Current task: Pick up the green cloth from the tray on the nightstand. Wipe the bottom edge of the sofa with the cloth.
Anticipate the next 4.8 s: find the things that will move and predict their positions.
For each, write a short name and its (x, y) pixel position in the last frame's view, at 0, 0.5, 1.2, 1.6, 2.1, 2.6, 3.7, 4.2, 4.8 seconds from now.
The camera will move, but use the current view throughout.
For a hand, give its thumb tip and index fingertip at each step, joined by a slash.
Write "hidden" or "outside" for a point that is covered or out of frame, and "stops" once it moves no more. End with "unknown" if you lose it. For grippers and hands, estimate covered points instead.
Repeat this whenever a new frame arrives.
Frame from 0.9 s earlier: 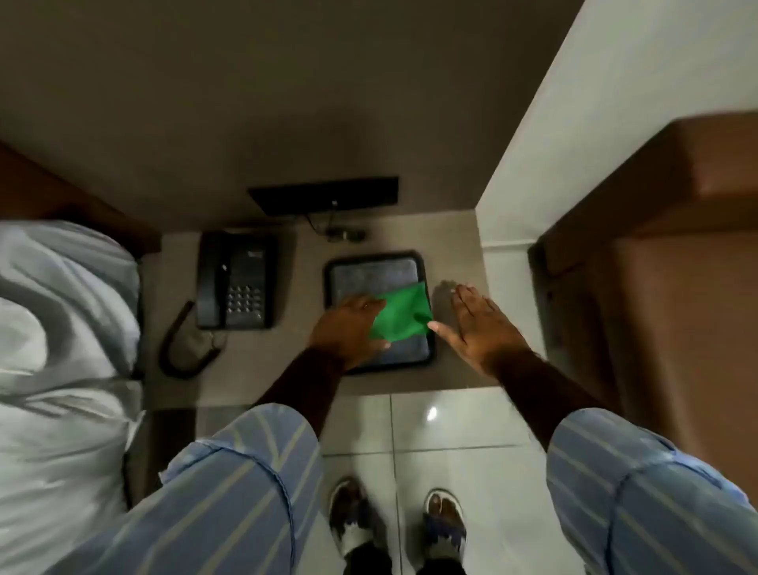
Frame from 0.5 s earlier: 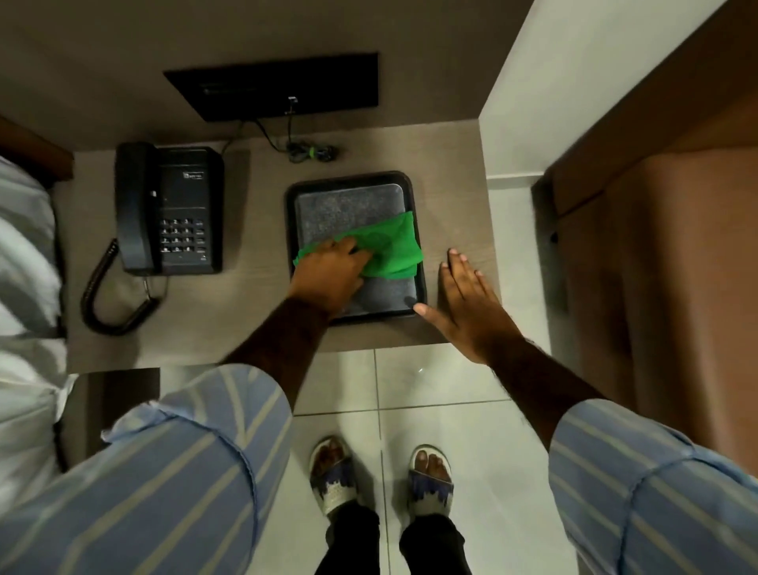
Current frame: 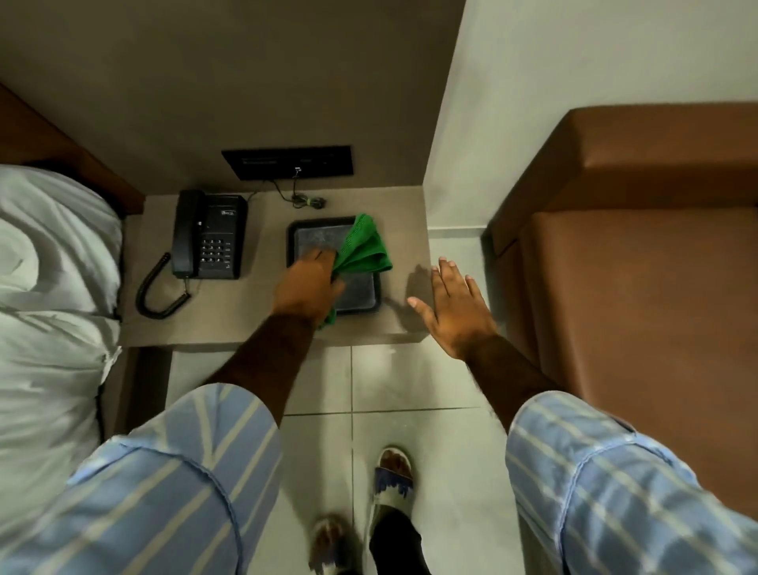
green cloth: (358, 255) (432, 430) (501, 498) (528, 437) (520, 440) (528, 515) outside (539, 507) (525, 416)
left hand: (340, 276)/(335, 265) (407, 463)/(400, 436) (506, 510)/(500, 506) (539, 454)/(536, 447) (532, 458)/(529, 452) (540, 532)/(538, 526) outside (554, 537)/(546, 520) (535, 445)/(530, 432)
right hand: (411, 298)/(436, 265) (526, 530)/(534, 437) (595, 515)/(617, 480) stops

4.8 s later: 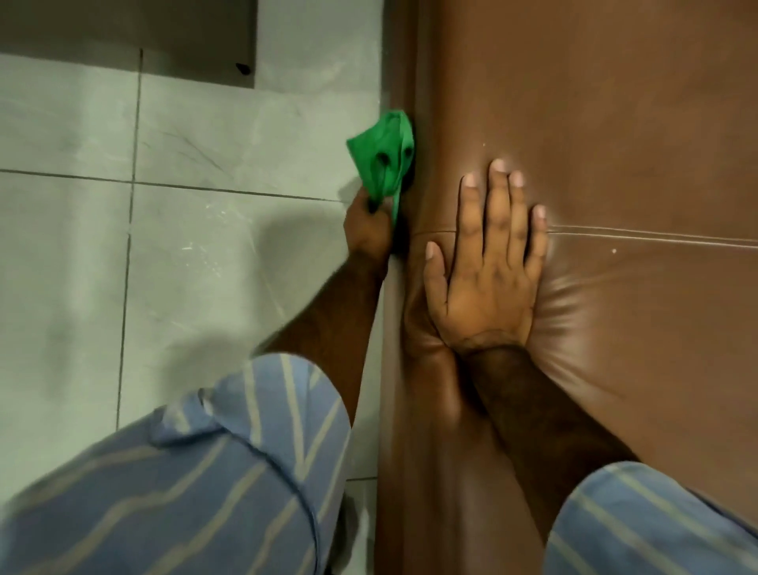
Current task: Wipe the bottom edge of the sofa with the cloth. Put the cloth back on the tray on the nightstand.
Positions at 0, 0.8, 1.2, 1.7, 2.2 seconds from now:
green cloth: (384, 162) (380, 354) (201, 117) hidden outside
left hand: (390, 206)/(389, 194) (372, 391)/(378, 383) (120, 175)/(145, 160) unknown
right hand: (439, 237)/(486, 172) (440, 235)/(488, 170) (304, 92)/(395, 37) unknown

